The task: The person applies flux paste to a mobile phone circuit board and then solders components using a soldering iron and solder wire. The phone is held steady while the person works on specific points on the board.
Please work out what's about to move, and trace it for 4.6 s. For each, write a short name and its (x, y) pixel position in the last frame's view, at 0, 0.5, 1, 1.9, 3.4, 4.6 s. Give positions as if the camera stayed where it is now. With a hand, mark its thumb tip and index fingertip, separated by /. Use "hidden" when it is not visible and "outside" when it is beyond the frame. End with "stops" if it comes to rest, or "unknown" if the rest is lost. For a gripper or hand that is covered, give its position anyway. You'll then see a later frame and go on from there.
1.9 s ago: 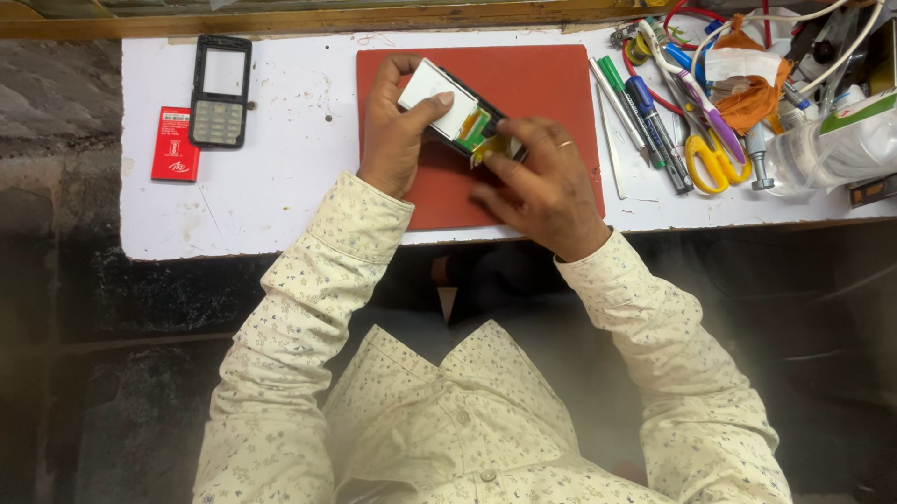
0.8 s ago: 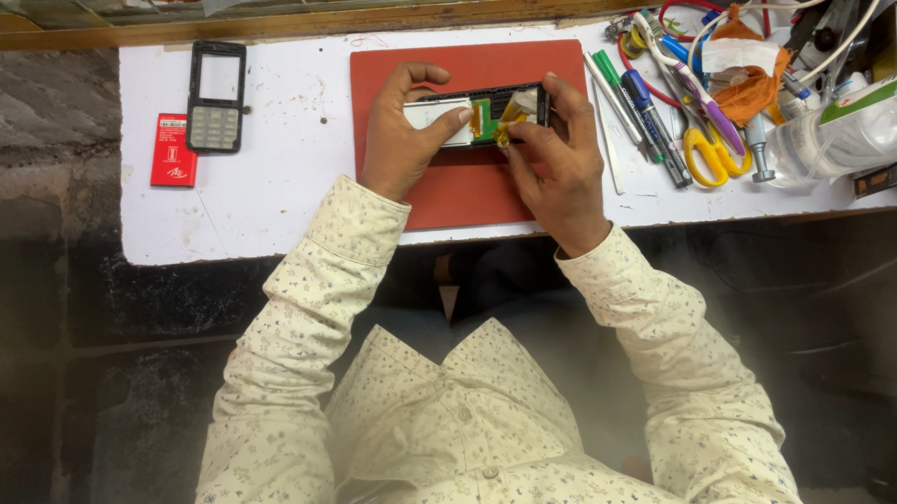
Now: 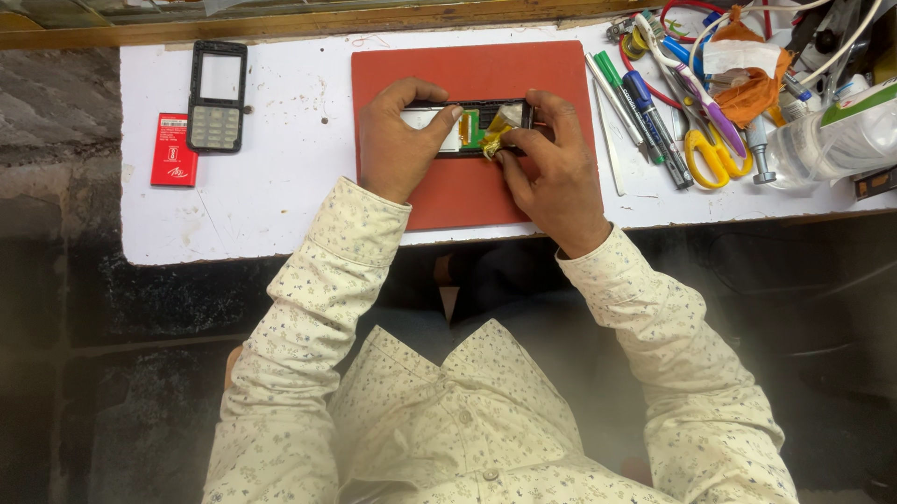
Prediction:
opened mobile phone body: (467, 129) (489, 131) (517, 88) (530, 72) (587, 58) (587, 59)
gray film with yellow tape: (503, 125) (541, 125) (592, 62) (612, 35) hidden outside
left hand: (458, 109)/(444, 101) (464, 124)/(470, 91) (493, 117)/(514, 86) (509, 122)/(489, 1) (558, 119)/(565, 23) (555, 115)/(556, 16)
right hand: (502, 157)/(508, 139) (534, 161)/(539, 141) (570, 120)/(577, 91) (584, 105)/(588, 76) (645, 83)/(638, 68) (739, 1)/outside

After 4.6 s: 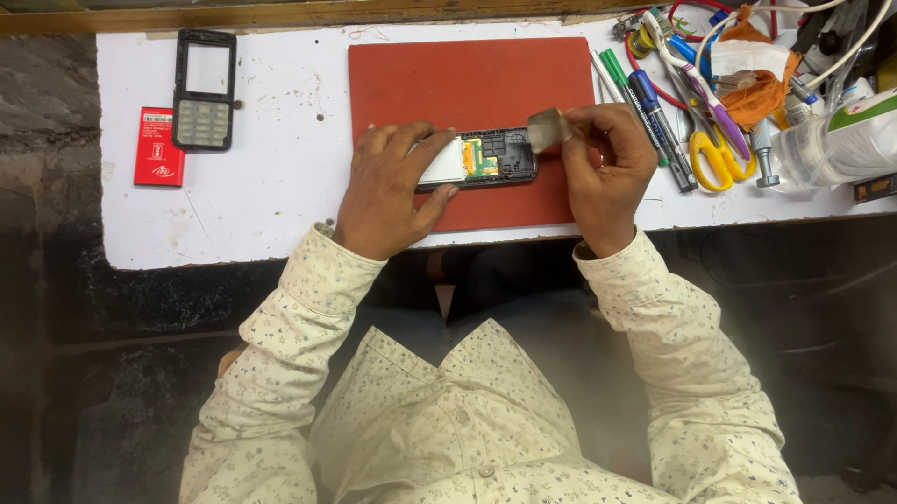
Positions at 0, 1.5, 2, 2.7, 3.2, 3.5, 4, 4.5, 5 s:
opened mobile phone body: (472, 160) (474, 166) (478, 175) stops
gray film with yellow tape: (547, 130) (553, 60) (544, 67) stops
left hand: (453, 194)/(449, 133) (457, 201)/(454, 143) (457, 211)/(458, 152) (453, 214)/(448, 156) stops
right hand: (567, 129)/(572, 118) (586, 42)/(590, 39) (580, 65)/(592, 25) (533, 206)/(517, 189) (530, 215)/(509, 194) (576, 204)/(559, 186) (551, 207)/(535, 193) (540, 207)/(527, 192) (549, 202)/(544, 171)

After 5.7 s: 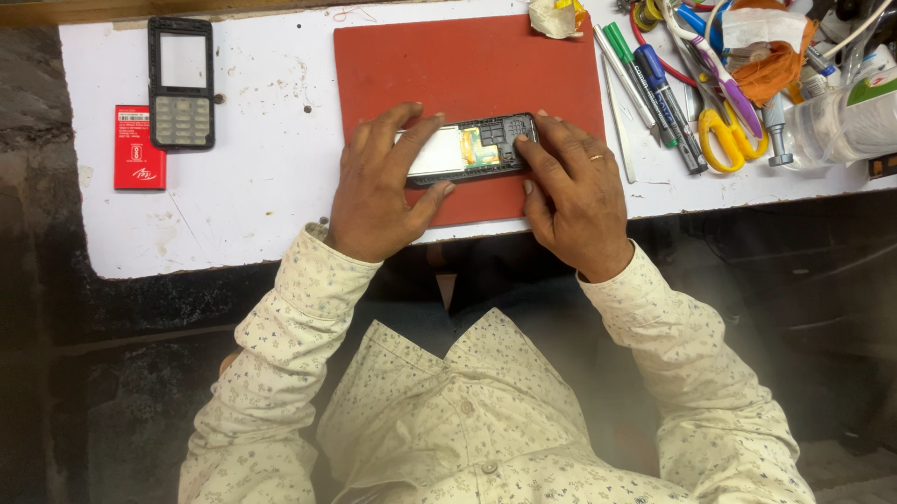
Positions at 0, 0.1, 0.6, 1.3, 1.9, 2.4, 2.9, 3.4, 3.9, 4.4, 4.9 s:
left hand: (448, 189)/(436, 118) (443, 187)/(428, 114) (439, 187)/(413, 103) (450, 192)/(427, 104) (455, 196)/(433, 105) (456, 191)/(435, 113) (431, 182)/(436, 132) (429, 183)/(436, 132) (426, 171)/(432, 117) (422, 165)/(422, 108) (425, 164)/(425, 109)
right hand: (533, 180)/(522, 138) (533, 182)/(522, 138) (534, 182)/(524, 138) (535, 180)/(545, 140) (537, 183)/(545, 141) (535, 183)/(547, 137) (520, 185)/(513, 151) (518, 183)/(514, 151) (525, 185)/(538, 132) (531, 183)/(533, 168) (530, 181)/(528, 177)

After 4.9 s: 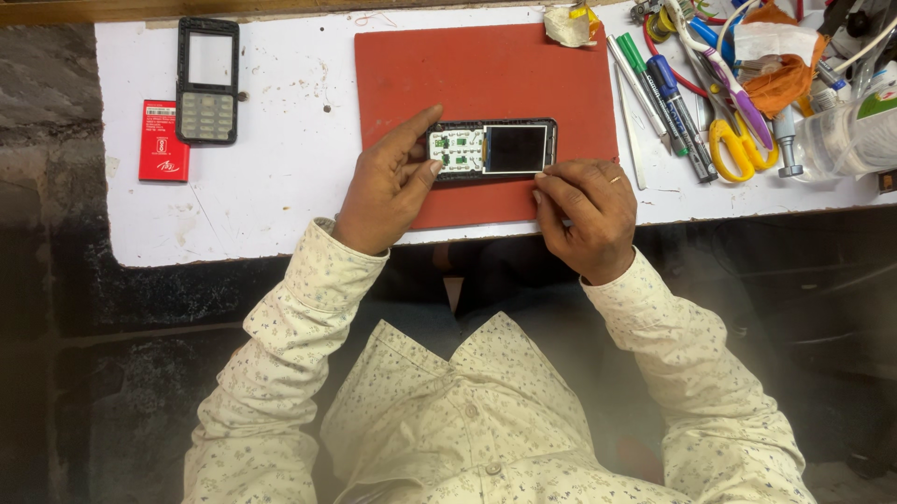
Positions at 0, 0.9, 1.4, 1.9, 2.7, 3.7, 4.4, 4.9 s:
left hand: (440, 164)/(441, 110) (447, 174)/(448, 110) (449, 174)/(449, 111) (449, 174)/(453, 117) (450, 174)/(453, 117) (457, 190)/(450, 102) (456, 189)/(460, 118) (462, 185)/(457, 114)
right hand: (543, 183)/(542, 178) (555, 186)/(553, 172) (575, 177)/(574, 155) (574, 210)/(562, 169) (578, 207)/(569, 165) (550, 243)/(539, 207) (540, 233)/(532, 216) (544, 237)/(594, 264)

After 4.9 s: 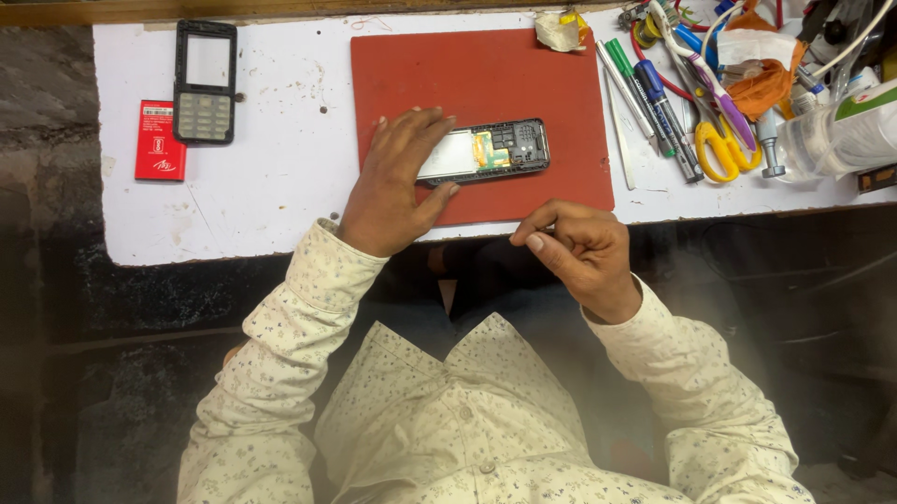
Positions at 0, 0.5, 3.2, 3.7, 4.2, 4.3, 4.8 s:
orange and white cloth: (760, 62) (760, 62) (760, 62) (760, 62) (760, 62) (760, 62) (702, 5)
right hand: (533, 240)/(581, 266) (583, 115)/(595, 95) outside unknown

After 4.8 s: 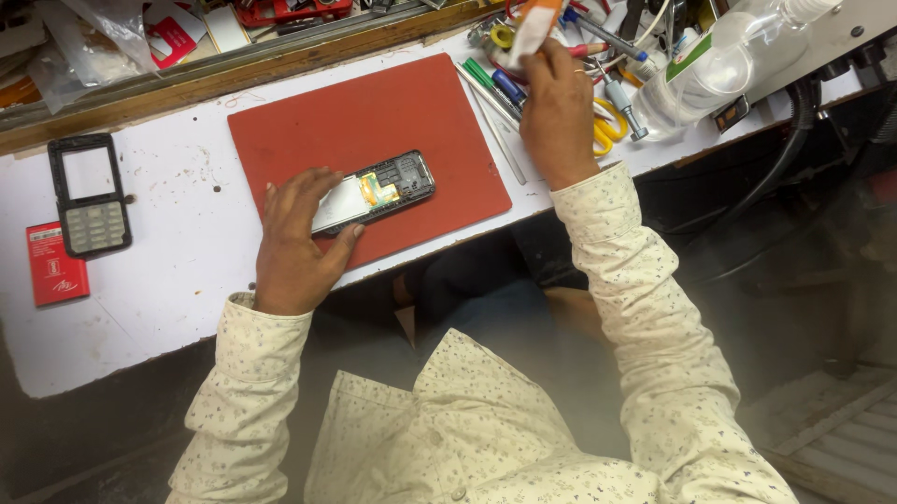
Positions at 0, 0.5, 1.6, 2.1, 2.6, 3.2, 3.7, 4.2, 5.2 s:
orange and white cloth: (537, 24) (546, 31) (582, 41) stops
clear plastic bottle with green label: (718, 66) (718, 66) (742, 59) (876, 114) (717, 57) (757, 82) (691, 72) stops
small dark flat case: (732, 113) (732, 113) (732, 113) (732, 113) hidden hidden hidden (720, 114) (756, 93)
right hand: (535, 88)/(525, 66) (562, 66)/(549, 56) (735, 64)/(851, 36) outside (692, 64)/(794, 16) (730, 93)/(837, 39) (767, 74)/(764, 23) (698, 106)/(720, 93) (692, 125)/(704, 107)

